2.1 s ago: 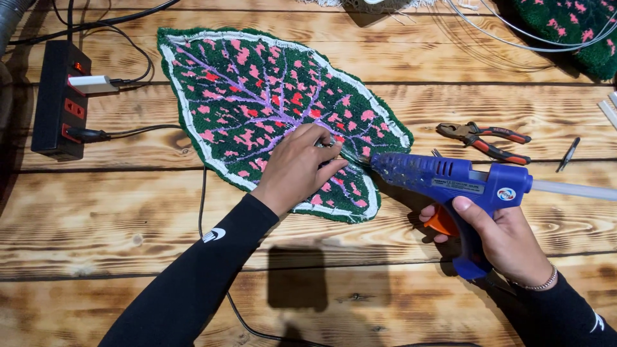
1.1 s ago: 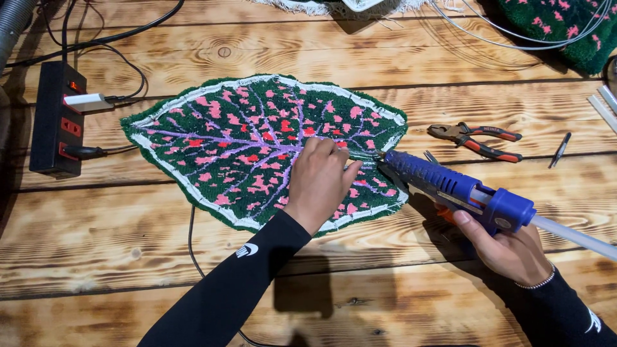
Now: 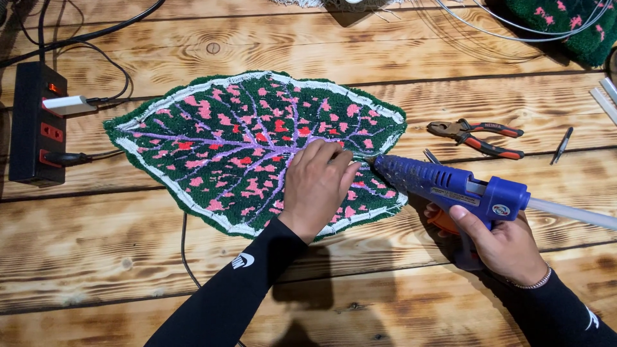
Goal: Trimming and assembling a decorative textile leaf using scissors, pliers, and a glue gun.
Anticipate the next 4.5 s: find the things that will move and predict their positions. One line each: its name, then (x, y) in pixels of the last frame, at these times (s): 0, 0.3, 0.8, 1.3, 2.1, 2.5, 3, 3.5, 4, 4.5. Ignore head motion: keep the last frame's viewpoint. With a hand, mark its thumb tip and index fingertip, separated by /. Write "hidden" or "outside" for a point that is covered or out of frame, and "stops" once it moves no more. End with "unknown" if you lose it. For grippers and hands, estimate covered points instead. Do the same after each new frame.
blue hot glue gun: (457, 191) (461, 189) (457, 192) (456, 193) (459, 193) (457, 192) (464, 191) (465, 187) (467, 185) (473, 184)
right hand: (454, 211)/(443, 198) (457, 210)/(446, 194) (453, 213)/(445, 198) (453, 216)/(450, 200) (454, 216)/(448, 200) (454, 215)/(450, 198) (460, 215)/(457, 204) (460, 207)/(449, 194) (463, 205)/(453, 191) (467, 205)/(458, 189)

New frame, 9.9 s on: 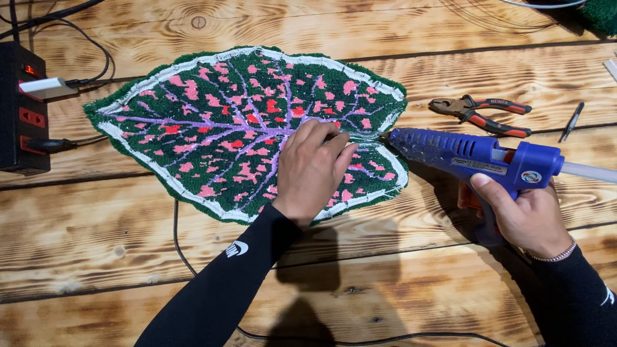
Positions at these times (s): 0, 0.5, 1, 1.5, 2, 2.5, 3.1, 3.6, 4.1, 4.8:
blue hot glue gun: (482, 159) (483, 159) (485, 158) (484, 157) (482, 159) (480, 160) (481, 160) (484, 157) (487, 157) (497, 118)
right hand: (477, 180)/(469, 177) (478, 181)/(469, 181) (479, 178)/(471, 176) (479, 178)/(471, 182) (478, 180)/(470, 181) (474, 183)/(466, 178) (476, 182)/(469, 176) (479, 177)/(471, 175) (483, 179)/(482, 164) (501, 140)/(494, 132)

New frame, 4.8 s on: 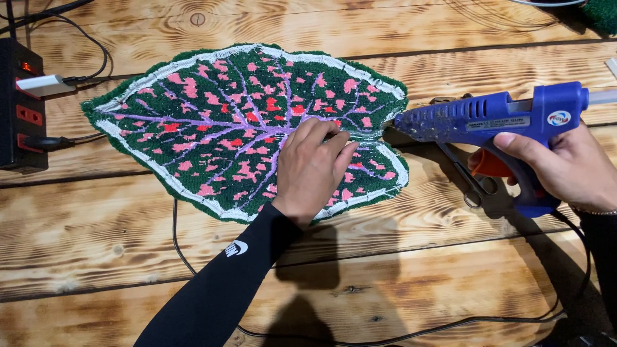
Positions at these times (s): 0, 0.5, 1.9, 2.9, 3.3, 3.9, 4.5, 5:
blue hot glue gun: (497, 119) (486, 110) (492, 96) (485, 97) (483, 96) (491, 95) (514, 92) (510, 102)
right hand: (502, 141)/(495, 133) (490, 128)/(479, 125) (502, 114)/(491, 107) (488, 113)/(483, 110) (487, 112)/(479, 111) (500, 112)/(486, 106) (524, 108)/(505, 102) (517, 120)/(501, 118)

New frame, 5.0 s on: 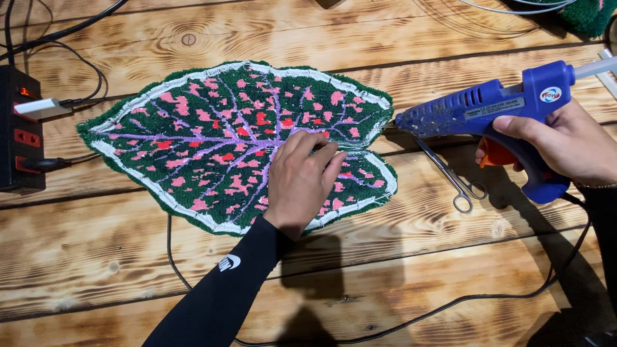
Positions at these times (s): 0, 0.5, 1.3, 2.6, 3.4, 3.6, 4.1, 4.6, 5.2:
right hand: (500, 124)/(486, 124) (494, 126)/(485, 122) (490, 128)/(482, 132) (490, 125)/(485, 134) (487, 128)/(480, 127) (484, 128)/(481, 128) (485, 124)/(483, 127) stops

